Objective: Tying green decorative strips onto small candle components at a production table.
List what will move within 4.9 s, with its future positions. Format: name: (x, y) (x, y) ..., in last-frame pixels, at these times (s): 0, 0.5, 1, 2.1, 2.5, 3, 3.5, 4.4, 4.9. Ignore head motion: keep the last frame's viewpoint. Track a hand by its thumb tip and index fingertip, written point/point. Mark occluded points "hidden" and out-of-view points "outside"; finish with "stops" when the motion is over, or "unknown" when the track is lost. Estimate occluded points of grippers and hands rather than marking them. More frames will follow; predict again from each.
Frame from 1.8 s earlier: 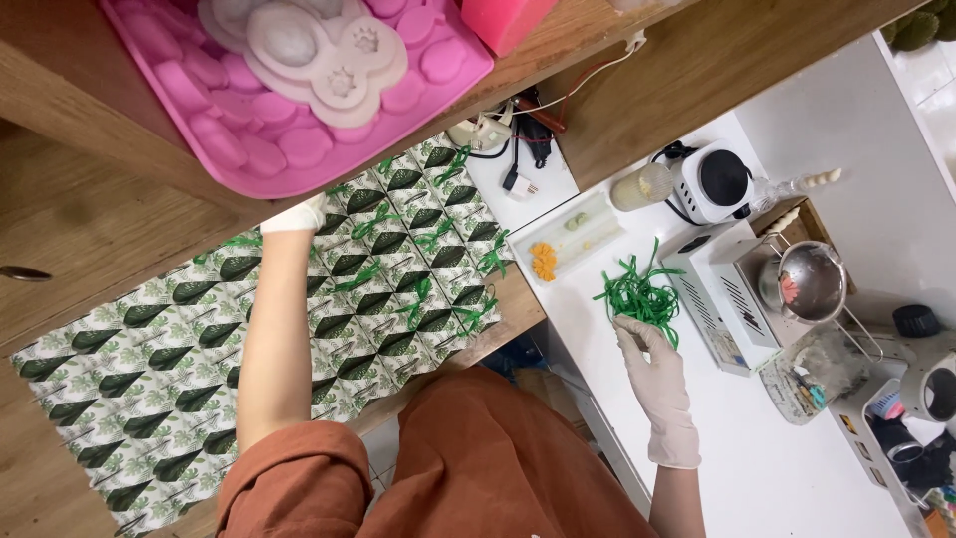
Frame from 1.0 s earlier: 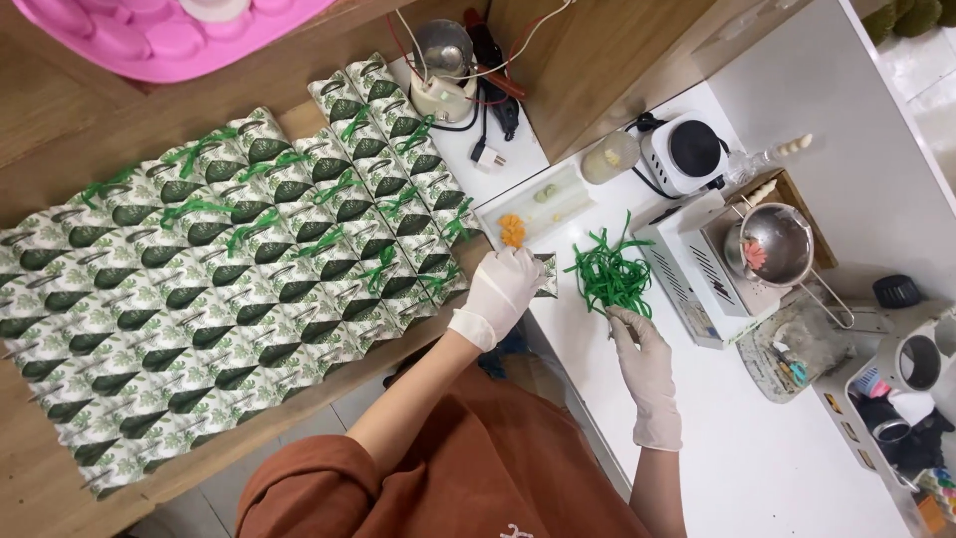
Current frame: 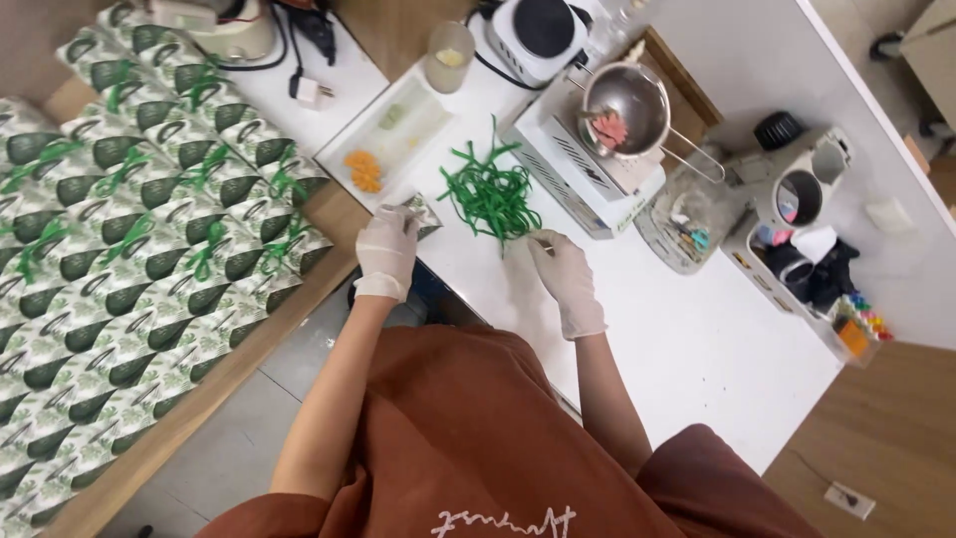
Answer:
green ribbon strip: hidden (511, 232) (530, 209) (455, 222) (445, 223) (431, 220) (436, 220) (449, 221) (458, 229)
left hand: (422, 221)/(413, 221) (420, 259)/(408, 237) (425, 275)/(414, 257) (404, 219)/(404, 199) (403, 226)/(405, 203) (411, 230)/(415, 205) (405, 223)/(409, 214) (368, 192)/(389, 198) (430, 185)/(439, 196)
right hand: (533, 243)/(534, 236) (502, 239)/(515, 240) (533, 214)/(541, 215) (459, 229)/(456, 222) (447, 225)/(446, 228) (431, 221)/(429, 222) (436, 225)/(433, 224) (523, 234)/(521, 234) (506, 209)/(500, 201)

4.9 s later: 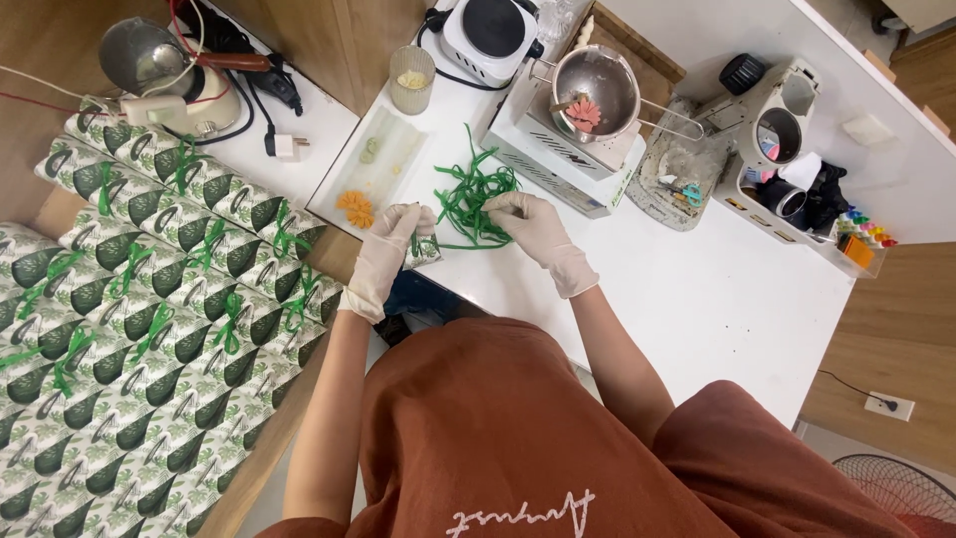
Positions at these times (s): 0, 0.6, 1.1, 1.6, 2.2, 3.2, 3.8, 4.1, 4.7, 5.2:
green ribbon strip: (453, 247) (437, 235) (425, 241) (425, 243) (448, 234) (446, 216) (436, 219) (441, 233) (421, 231) (424, 223)
left hand: (417, 212)/(427, 219) (378, 214)/(388, 216) (364, 222)/(371, 220) (374, 227)/(382, 226) (412, 231)/(416, 223) (438, 220)/(439, 216) (421, 200)/(429, 203) (423, 210)/(431, 210) (395, 243)/(396, 245) (447, 252)/(441, 228)
right hand: (493, 216)/(485, 210) (495, 257)/(489, 229) (483, 255)/(484, 232) (490, 250)/(493, 247) (510, 217)/(509, 197) (471, 183)/(464, 174) (455, 215)/(456, 215) (455, 215)/(450, 218) (431, 222)/(421, 223) (431, 221)/(421, 223)

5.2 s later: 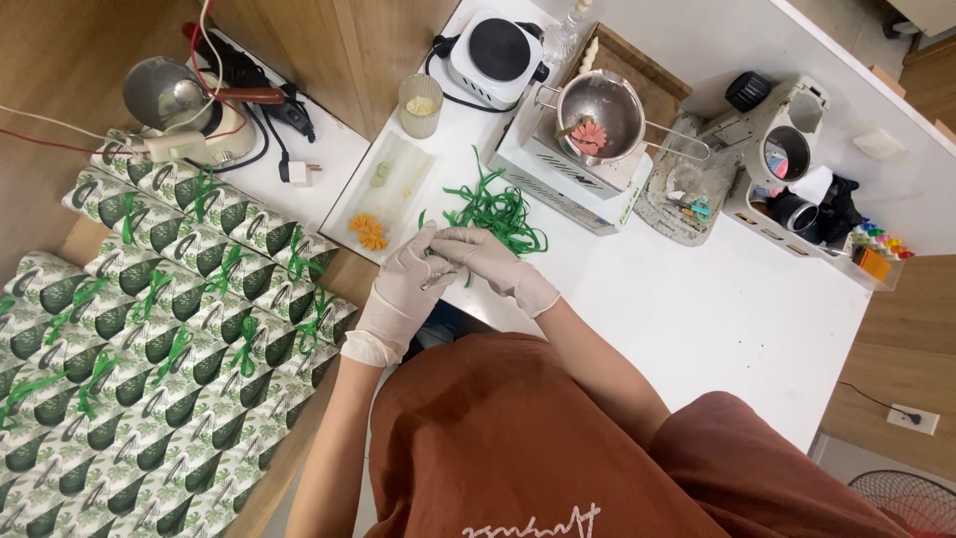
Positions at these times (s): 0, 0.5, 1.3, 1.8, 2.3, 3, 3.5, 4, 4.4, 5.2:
leaf-patterned pyramid gift box: (437, 267) (437, 267) (437, 267) (437, 267) (429, 260) (426, 263) (429, 268) (419, 265) (417, 270) (434, 275)
green ribbon strip: (432, 250) (443, 247) (409, 268) (434, 261) (445, 261) (439, 263) (445, 263) (433, 262) (429, 268) (441, 261)
left hand: (453, 278)/(448, 255) (449, 288)/(449, 281) (356, 292)/(351, 295) (422, 290)/(400, 269) (431, 273)/(428, 259) (428, 268)/(426, 260) (437, 272)/(436, 265) (415, 265)/(410, 270) (413, 274)/(393, 278) (429, 256)/(431, 252)
right hand: (439, 247)/(429, 248) (456, 225)/(451, 229) (512, 223)/(505, 226) (493, 226)/(491, 225) (446, 276)/(453, 249) (440, 277)/(453, 266) (459, 263)/(461, 262) (449, 265)/(454, 258) (453, 265)/(455, 262) (447, 251)/(443, 245)

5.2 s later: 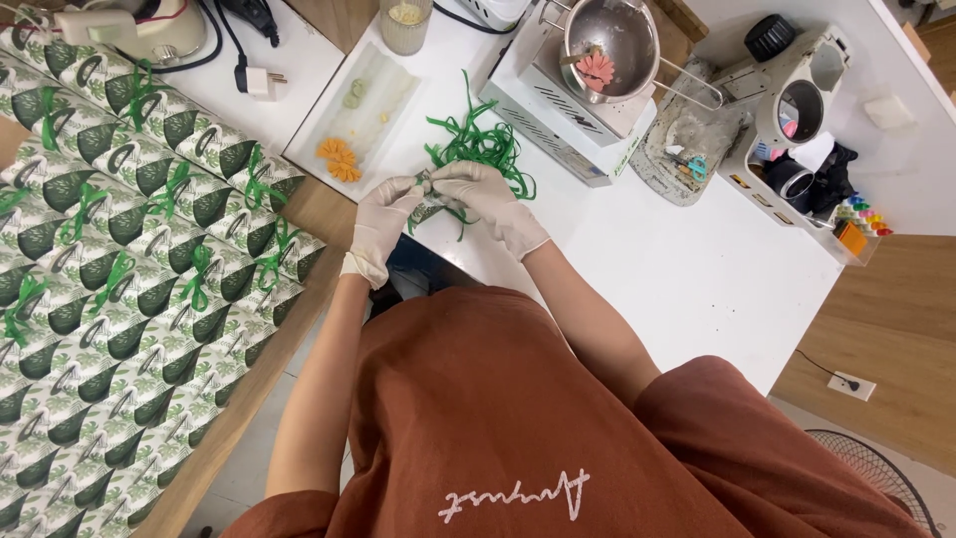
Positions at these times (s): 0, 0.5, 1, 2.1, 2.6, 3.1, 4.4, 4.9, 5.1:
leaf-patterned pyramid gift box: (424, 206) (424, 206) (424, 206) (424, 206) (424, 206) (424, 206) (424, 206) (472, 202) (473, 207)
green ribbon strip: (430, 197) (435, 187) (427, 189) (444, 204) (439, 203) (440, 201) (446, 193) (458, 199) (456, 205)
left hand: (418, 190)/(419, 186) (421, 187)/(422, 178) (412, 185)/(400, 181) (438, 201)/(437, 196) (433, 202)/(437, 201) (433, 197)/(438, 195) (434, 191)/(430, 189) (447, 211)/(445, 198) (446, 208)/(448, 201)
right hand: (438, 186)/(433, 179) (440, 182)/(436, 163) (437, 178)/(434, 159) (433, 179)/(430, 165) (442, 203)/(430, 193) (445, 195)/(443, 196) (456, 191)/(456, 190) (458, 211)/(450, 181) (451, 213)/(442, 194)

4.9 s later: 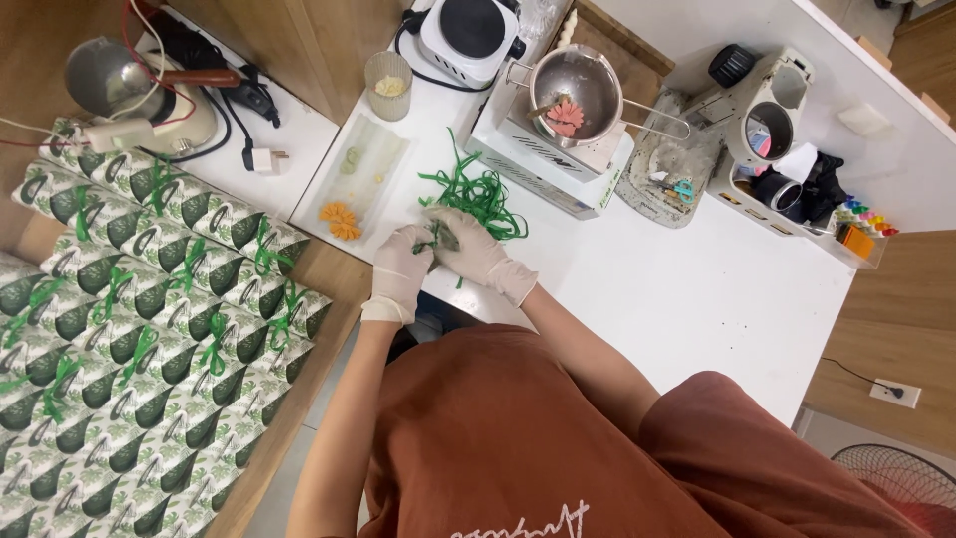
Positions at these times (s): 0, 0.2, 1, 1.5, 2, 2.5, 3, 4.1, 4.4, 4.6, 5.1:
leaf-patterned pyramid gift box: (436, 242) (436, 246) (410, 251) (410, 251) (410, 251) (410, 251) (410, 251) (410, 251) (410, 251) (390, 245) (392, 246)
green ribbon strip: (438, 236) (437, 242) (434, 248) (425, 237) (424, 234) (418, 232) stops
left hand: (430, 248)/(426, 236) (427, 245)/(429, 238) (418, 243)/(422, 236) (412, 241)/(413, 231) (413, 240)/(416, 230) (407, 236)/(409, 228) (406, 235)/(402, 225) (402, 241)/(397, 235) stops
right hand: (437, 248)/(427, 220) (433, 250)/(423, 233) (430, 237)/(424, 236) (432, 231)/(431, 231) (434, 230)/(436, 222) (429, 229)/(433, 224) (424, 220)/(427, 215) (425, 224)/(426, 216) (425, 236)/(411, 207) (420, 232)/(419, 216) (423, 229)/(416, 222)

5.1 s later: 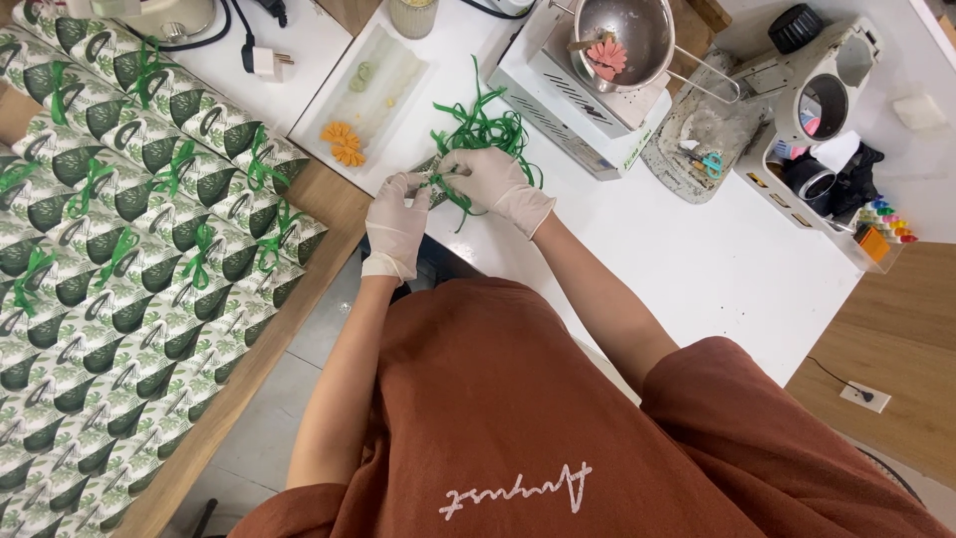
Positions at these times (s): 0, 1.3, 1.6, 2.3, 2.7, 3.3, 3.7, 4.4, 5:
leaf-patterned pyramid gift box: (433, 184) (379, 235) (51, 295) hidden hidden hidden hidden hidden hidden
green ribbon strip: (439, 181) (427, 208) (221, 194) hidden hidden hidden hidden hidden hidden
leaf-patterned pyramid gift box: (13, 59) (13, 59) (13, 59) hidden hidden hidden hidden outside (411, 206)
left hand: (426, 190)/(420, 182) (423, 228)/(399, 184) (223, 241)/(155, 200) outside outside outside (36, 9)/outside outside (401, 204)/(389, 212)
right hand: (447, 178)/(439, 170) (476, 183)/(470, 157) (477, 171)/(466, 147) (466, 186)/(461, 164) (454, 178)/(452, 158) (453, 189)/(455, 170) (465, 212)/(469, 195) (473, 207)/(479, 198) (473, 226)/(471, 218)

